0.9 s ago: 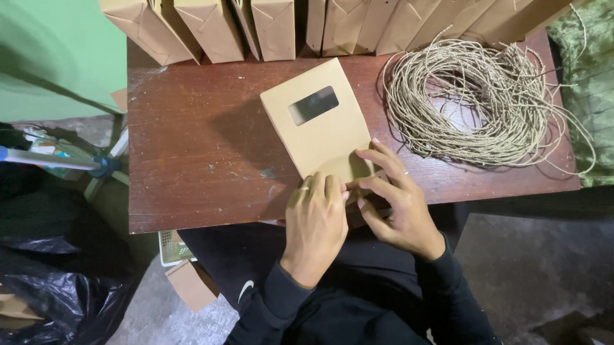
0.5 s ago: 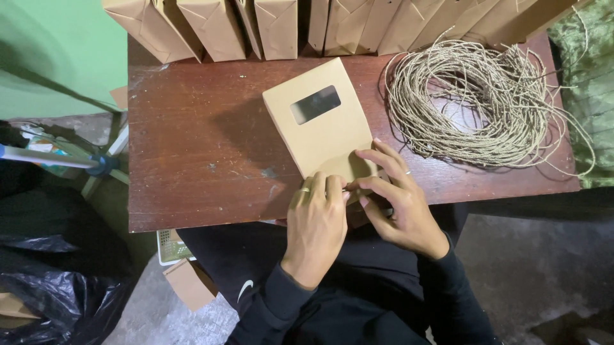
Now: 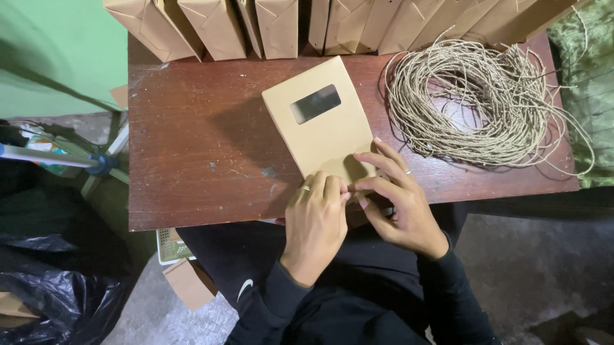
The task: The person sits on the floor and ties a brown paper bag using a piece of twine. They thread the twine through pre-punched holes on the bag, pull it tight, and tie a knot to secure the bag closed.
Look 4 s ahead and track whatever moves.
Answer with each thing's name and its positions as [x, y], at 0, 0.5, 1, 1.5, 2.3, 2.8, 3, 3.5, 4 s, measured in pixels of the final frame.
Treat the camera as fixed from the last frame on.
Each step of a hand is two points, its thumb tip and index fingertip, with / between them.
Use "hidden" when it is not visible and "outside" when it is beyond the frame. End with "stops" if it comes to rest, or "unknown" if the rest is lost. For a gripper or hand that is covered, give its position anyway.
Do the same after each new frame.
brown paper bag with window: [325, 134] [329, 137] [359, 190] [383, 226] [381, 232] [372, 229] [371, 248] [377, 233] outside
left hand: [348, 196]/[341, 195] [354, 201]/[343, 205] [356, 239]/[355, 250] [354, 265]/[358, 281] outside/[408, 279] [398, 308]/[398, 288] [383, 286]/[388, 264] [319, 266]/[297, 212] [9, 246]/outside
right hand: [361, 197]/[354, 190] [366, 207]/[368, 206] [405, 257]/[389, 249] [458, 289]/[433, 273] [446, 281]/[440, 267] [452, 273]/[432, 264] [463, 281]/[459, 264] [465, 243]/[480, 213] [393, 177]/[393, 162]

